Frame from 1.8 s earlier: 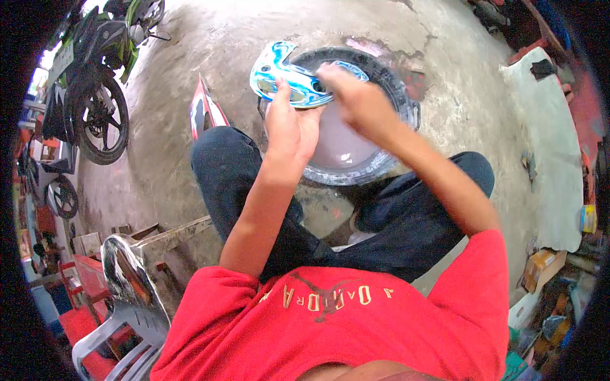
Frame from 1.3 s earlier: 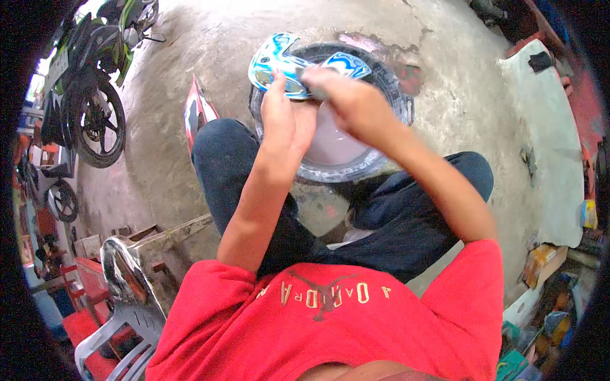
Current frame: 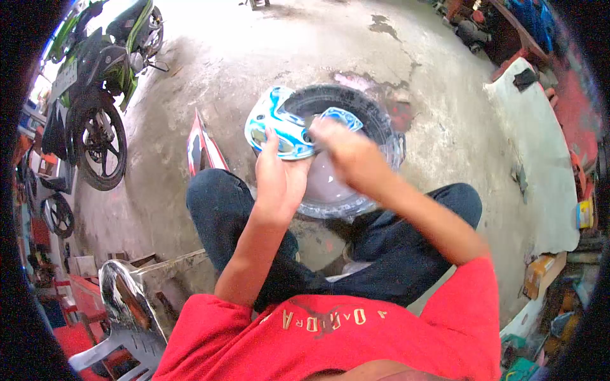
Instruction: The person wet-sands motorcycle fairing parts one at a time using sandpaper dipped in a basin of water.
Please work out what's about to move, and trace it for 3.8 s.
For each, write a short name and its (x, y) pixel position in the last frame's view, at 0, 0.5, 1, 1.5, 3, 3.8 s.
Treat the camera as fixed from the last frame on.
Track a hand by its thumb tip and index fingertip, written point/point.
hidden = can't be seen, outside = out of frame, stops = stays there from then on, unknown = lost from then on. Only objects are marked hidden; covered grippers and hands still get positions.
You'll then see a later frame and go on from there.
blue and white U-shaped fairing cover: (287, 129) (287, 133) (284, 131) (284, 130) (308, 134) (299, 132)
dark sandpaper piece: (312, 133) (307, 125) (305, 138) (309, 127) (337, 113) (342, 101)
left hand: (268, 127)/(283, 113) (267, 131)/(286, 120) (263, 128)/(282, 115) (263, 127)/(283, 114) (296, 138)/(304, 120) (283, 130)/(290, 119)
right hand: (337, 149)/(316, 128) (331, 144)/(314, 122) (331, 151)/(306, 131) (328, 142)/(311, 123) (347, 126)/(335, 104) (361, 100)/(358, 90)

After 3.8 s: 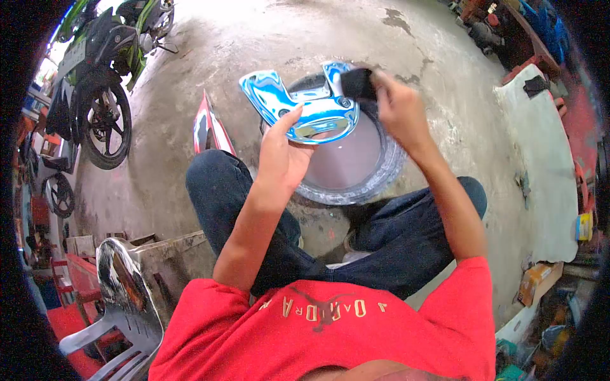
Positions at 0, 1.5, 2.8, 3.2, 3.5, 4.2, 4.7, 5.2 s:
blue and white U-shaped fairing cover: (313, 110) (305, 113) (313, 111) (313, 112) (298, 109) (296, 110) (292, 110) (301, 113)
dark sandpaper piece: (357, 84) (339, 99) (335, 105) (330, 104) (319, 118) (326, 115) (318, 115) (354, 88)
left hand: (297, 107)/(304, 97) (279, 99)/(286, 91) (296, 105)/(304, 92) (301, 108)/(312, 97) (282, 101)/(289, 94) (272, 95)/(285, 95) (267, 95)/(281, 94) (271, 96)/(287, 95)
right hand: (377, 85)/(373, 74) (359, 117)/(337, 92) (348, 123)/(331, 94) (346, 120)/(330, 95) (345, 135)/(316, 113) (345, 130)/(324, 106) (340, 132)/(317, 108) (365, 103)/(350, 83)

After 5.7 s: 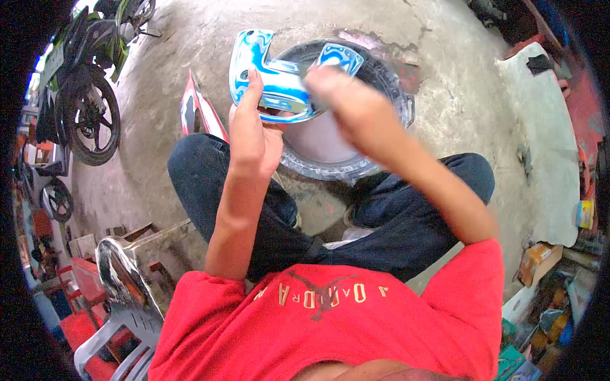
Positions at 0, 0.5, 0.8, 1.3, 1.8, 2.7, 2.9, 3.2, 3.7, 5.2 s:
blue and white U-shaped fairing cover: (281, 84) (281, 84) (279, 82) (277, 83) (272, 82) (276, 79) (281, 80) (295, 81) (297, 85) (286, 84)
dark sandpaper piece: (311, 86) (317, 87) (287, 102) (326, 60) (316, 68) (290, 109) (345, 47) (340, 45) (318, 77) (313, 72)
left hand: (249, 69)/(270, 63) (249, 72)/(268, 66) (249, 76)/(266, 71) (243, 71)/(260, 66) (248, 75)/(256, 67) (255, 76)/(262, 66) (254, 74)/(264, 65) (267, 72)/(273, 66) (304, 87)/(307, 87) (254, 72)/(273, 68)
right hand: (335, 102)/(314, 80) (341, 99)/(312, 75) (326, 122)/(289, 103) (345, 77)/(322, 52) (345, 93)/(318, 65) (325, 127)/(296, 106) (363, 69)/(343, 42) (357, 65)/(339, 36) (332, 95)/(318, 62) (338, 88)/(308, 64)

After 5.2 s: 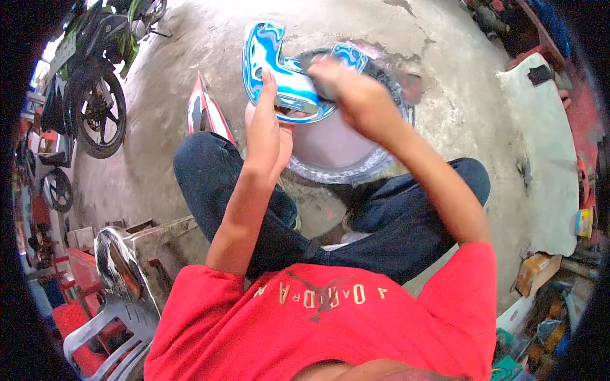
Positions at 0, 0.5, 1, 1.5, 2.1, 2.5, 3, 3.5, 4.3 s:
blue and white U-shaped fairing cover: (294, 86) (294, 90) (293, 106) (170, 72) (225, 131) (226, 122) (241, 143) (234, 140) (237, 147)
dark sandpaper piece: (318, 76) (324, 83) (335, 62) (293, 38) (260, 119) (253, 124) (263, 142) (252, 115) (227, 46)
long red and white fairing panel: (209, 111) (209, 111) (209, 111) (209, 111) (209, 111) (216, 147) (205, 147) (190, 119) (175, 84)
left hand: (264, 73)/(282, 71) (263, 76)/(278, 73) (255, 78)/(272, 70) (173, 55)/(187, 48) (219, 130)/(234, 126) (230, 162)/(222, 166) (219, 162)/(216, 166) (203, 138)/(199, 138) (179, 44)/(177, 46)
right hand: (341, 92)/(315, 69) (337, 90)/(323, 73) (344, 72)/(337, 61) (296, 18)/(289, 29) (246, 119)/(250, 121) (239, 122)/(244, 120) (253, 137)/(255, 141) (245, 144)/(256, 149) (220, 43)/(222, 45)

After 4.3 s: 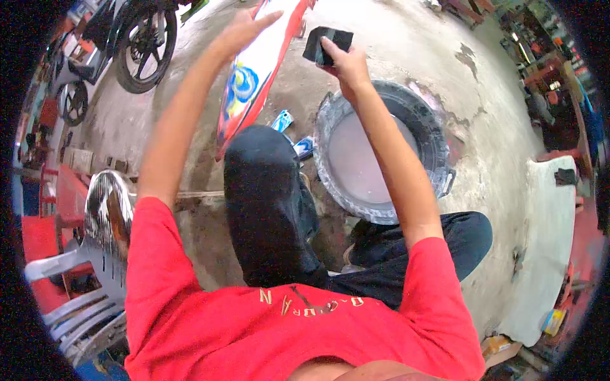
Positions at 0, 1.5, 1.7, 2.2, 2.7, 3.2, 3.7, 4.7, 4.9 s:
dark sandpaper piece: (327, 47) (411, 174) (415, 176) (429, 175) (401, 174) (407, 172) (413, 171) (419, 149) (414, 158)
long red and white fairing panel: (260, 59) (421, 210) (431, 229) (437, 236) (434, 240) (417, 179) (436, 229) (475, 239) (478, 236)
left hand: (280, 18)/(272, 18) (398, 125)/(399, 132) (405, 139)/(410, 147) (385, 174)/(403, 188) (380, 171)/(408, 182) (392, 160)/(416, 164) (388, 174)/(414, 182) (382, 168)/(406, 173) (383, 169)/(406, 171)
right hand: (322, 41)/(321, 42) (404, 166)/(398, 157) (410, 170)/(402, 162) (423, 168)/(416, 159) (406, 164)/(403, 165) (362, 188)/(360, 177) (415, 161)/(415, 164) (421, 167)/(424, 143) (416, 171)/(418, 150)

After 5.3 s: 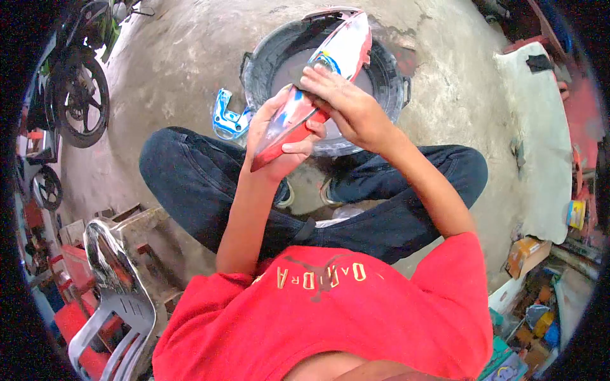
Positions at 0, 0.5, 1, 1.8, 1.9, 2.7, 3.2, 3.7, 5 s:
dark sandpaper piece: (309, 93) (333, 46) (342, 45) (361, 54) (323, 70) (284, 108) (330, 59) (284, 104) (334, 59)
left hand: (282, 90)/(322, 87) (286, 96)/(325, 94) (289, 103)/(326, 97) (284, 106)/(321, 95) (283, 104)/(318, 95) (266, 100)/(296, 87) (282, 91)/(312, 83) (279, 95)/(310, 88) (274, 89)/(314, 85)
right hand: (325, 102)/(307, 80) (339, 63)/(332, 42) (343, 56)/(338, 38) (360, 62)/(355, 54) (335, 92)/(329, 74) (312, 129)/(287, 108) (332, 82)/(320, 58) (312, 134)/(295, 108) (330, 81)/(324, 59)

